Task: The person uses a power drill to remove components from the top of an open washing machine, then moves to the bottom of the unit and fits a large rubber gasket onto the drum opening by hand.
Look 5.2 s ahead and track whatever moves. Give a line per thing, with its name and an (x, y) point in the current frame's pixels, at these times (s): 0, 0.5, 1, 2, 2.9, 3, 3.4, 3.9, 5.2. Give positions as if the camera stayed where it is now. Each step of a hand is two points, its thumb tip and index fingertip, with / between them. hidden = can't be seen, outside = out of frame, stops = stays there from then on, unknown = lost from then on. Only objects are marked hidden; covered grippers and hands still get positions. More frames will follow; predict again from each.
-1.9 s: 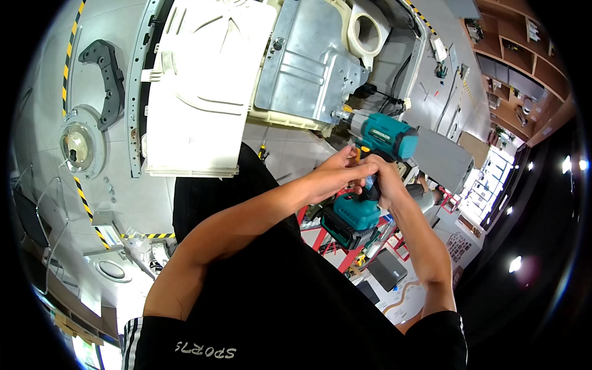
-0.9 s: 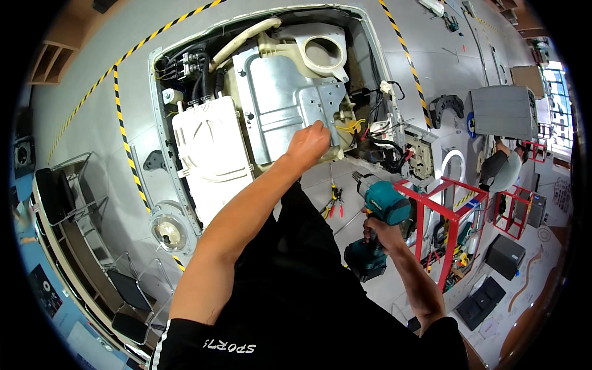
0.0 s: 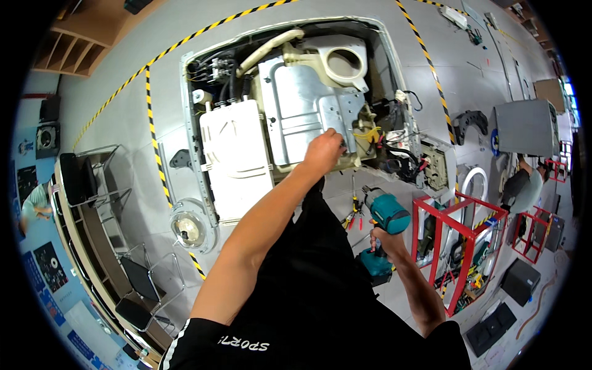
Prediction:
teal cordless power drill: (384, 227) (382, 221) (381, 222) (375, 224) (372, 222) stops
right hand: (373, 234)/(371, 223) (371, 233)/(369, 222) (369, 231)/(370, 230) (362, 231)/(363, 233) stops

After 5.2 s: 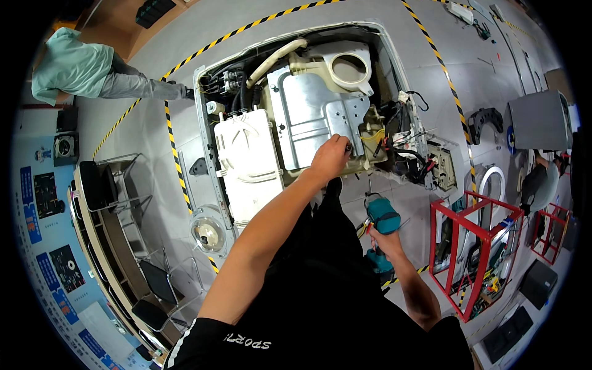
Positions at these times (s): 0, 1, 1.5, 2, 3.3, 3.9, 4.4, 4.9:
teal cordless power drill: (381, 222) (376, 225) (377, 221) (376, 223) (379, 223) (381, 201) (377, 212) (369, 238)
left hand: (348, 154)/(346, 146) (343, 155)/(343, 146) (345, 165)/(345, 152) (341, 169)/(347, 149) (319, 205)/(318, 192) (312, 205)/(310, 193) (287, 157)/(291, 151) (282, 128)/(284, 124)
right hand: (369, 232)/(372, 232) (364, 233)/(369, 228) (364, 230)/(370, 227) (363, 233)/(370, 228) (363, 227)/(366, 229) (367, 196)/(370, 191) (359, 217)/(366, 218) (357, 245)/(363, 242)

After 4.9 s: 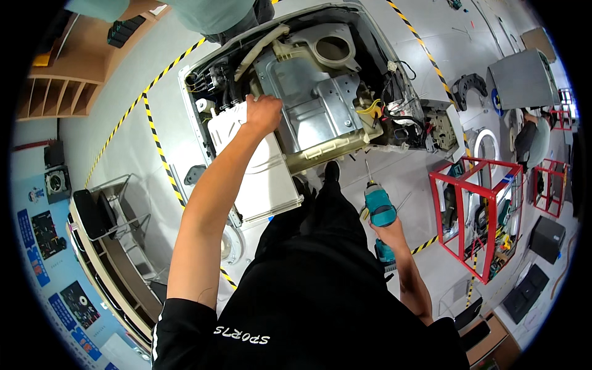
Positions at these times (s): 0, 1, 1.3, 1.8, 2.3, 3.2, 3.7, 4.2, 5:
teal cordless power drill: (380, 212) (383, 207) (381, 202) (384, 194) (360, 157) (363, 168) (378, 171) (391, 178) (407, 187)
left hand: (276, 115)/(277, 111) (271, 114)/(273, 107) (271, 112)/(271, 105) (280, 158)/(279, 147) (291, 184)/(285, 174) (284, 188)/(279, 180) (284, 189)/(279, 180) (282, 189)/(277, 180) (320, 176)/(316, 164)
right hand: (370, 221)/(375, 217) (374, 218)/(378, 214) (375, 215)/(378, 213) (371, 205)/(378, 205) (347, 173)/(354, 171) (346, 177)/(354, 177) (363, 177)/(368, 177) (377, 179)/(381, 179) (391, 199)/(386, 181)

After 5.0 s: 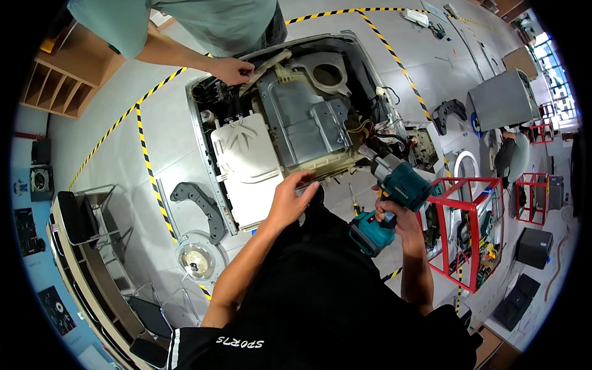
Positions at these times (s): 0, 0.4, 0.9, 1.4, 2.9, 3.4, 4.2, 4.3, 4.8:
teal cordless power drill: (394, 194) (390, 197) (390, 190) (390, 195) (382, 191) (381, 191) (381, 188) stops
left hand: (316, 186)/(312, 175) (354, 185)/(355, 171) (379, 200)/(378, 181) (379, 204)/(381, 191) (371, 198)/(373, 187) (369, 197)/(372, 188) (367, 193)/(370, 186) stops
right hand: (380, 205)/(374, 190) (375, 213)/(368, 193) (378, 207)/(369, 196) (378, 212)/(367, 193) (369, 208)/(363, 193) (368, 207)/(362, 191) (366, 203)/(361, 190) stops

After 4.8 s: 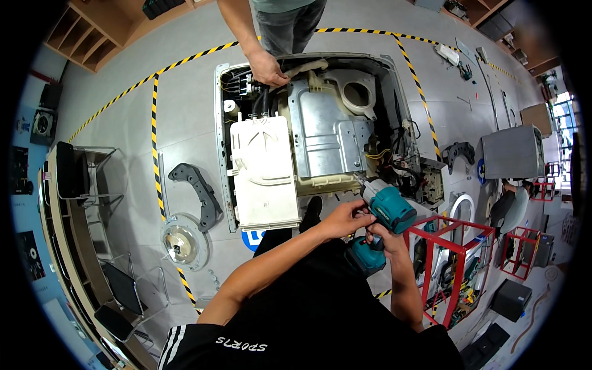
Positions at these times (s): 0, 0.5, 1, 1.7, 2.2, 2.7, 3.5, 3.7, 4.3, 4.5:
teal cordless power drill: (386, 216) (386, 214) (384, 215) (386, 217) (389, 217) (390, 218) (395, 235) (397, 235) (394, 223) (393, 221)
left hand: (374, 219)/(376, 213) (374, 218)/(376, 212) (373, 219)/(375, 211) (371, 219)/(372, 207) (369, 223)/(369, 213) (367, 225)/(366, 218) (345, 164)/(344, 157) (345, 165)/(342, 157) (345, 170)/(348, 161) (344, 177)/(349, 163)
right hand: (369, 228)/(366, 213) (369, 227)/(366, 213) (368, 226)/(365, 213) (371, 224)/(370, 213) (375, 225)/(373, 212) (376, 224)/(374, 210) (386, 237)/(385, 222) (388, 236)/(386, 222) (386, 226)/(383, 214) (384, 225)/(381, 212)

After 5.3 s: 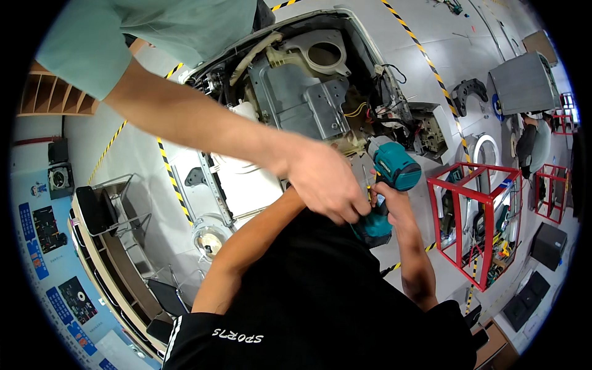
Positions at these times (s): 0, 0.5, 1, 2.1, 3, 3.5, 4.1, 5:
teal cordless power drill: (388, 179) (386, 171) (364, 111) (324, 116) stops
left hand: (347, 164)/(352, 172) (317, 197)/(320, 180) (276, 192)/(274, 178) (231, 189)/(231, 179) (273, 253)/(272, 254) (283, 238)/(281, 237) (279, 254)/(279, 250) (286, 248)/(287, 246)
right hand: (374, 187)/(371, 172) (368, 183)/(367, 169) (353, 109)/(344, 111) (366, 240)/(368, 240) (387, 237)/(383, 238) (384, 229)/(381, 230) (382, 237)/(378, 238) (385, 233)/(382, 234)

